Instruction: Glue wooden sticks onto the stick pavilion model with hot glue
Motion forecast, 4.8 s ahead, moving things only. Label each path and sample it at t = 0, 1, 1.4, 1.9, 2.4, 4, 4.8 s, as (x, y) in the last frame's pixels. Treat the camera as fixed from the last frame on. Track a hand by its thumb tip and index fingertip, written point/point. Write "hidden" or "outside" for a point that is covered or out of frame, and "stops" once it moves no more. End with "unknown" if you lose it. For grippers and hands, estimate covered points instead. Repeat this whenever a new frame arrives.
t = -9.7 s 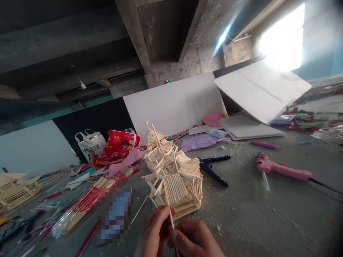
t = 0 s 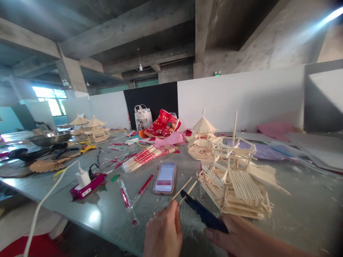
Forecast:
long wooden stick: (183, 199) (182, 200) (184, 198) (195, 191) (198, 212) stops
short wooden stick piece: hidden hidden hidden hidden hidden (227, 192) (225, 176)
dark blue cutting pliers: hidden (206, 215) (227, 198) (252, 178) (271, 164) (281, 184) (281, 184)
left hand: (174, 211)/(179, 216) (177, 206)/(181, 213) (178, 206)/(181, 203) (194, 192)/(191, 199) (182, 191)/(183, 193) (236, 192)/(231, 195) (235, 182)/(221, 180)

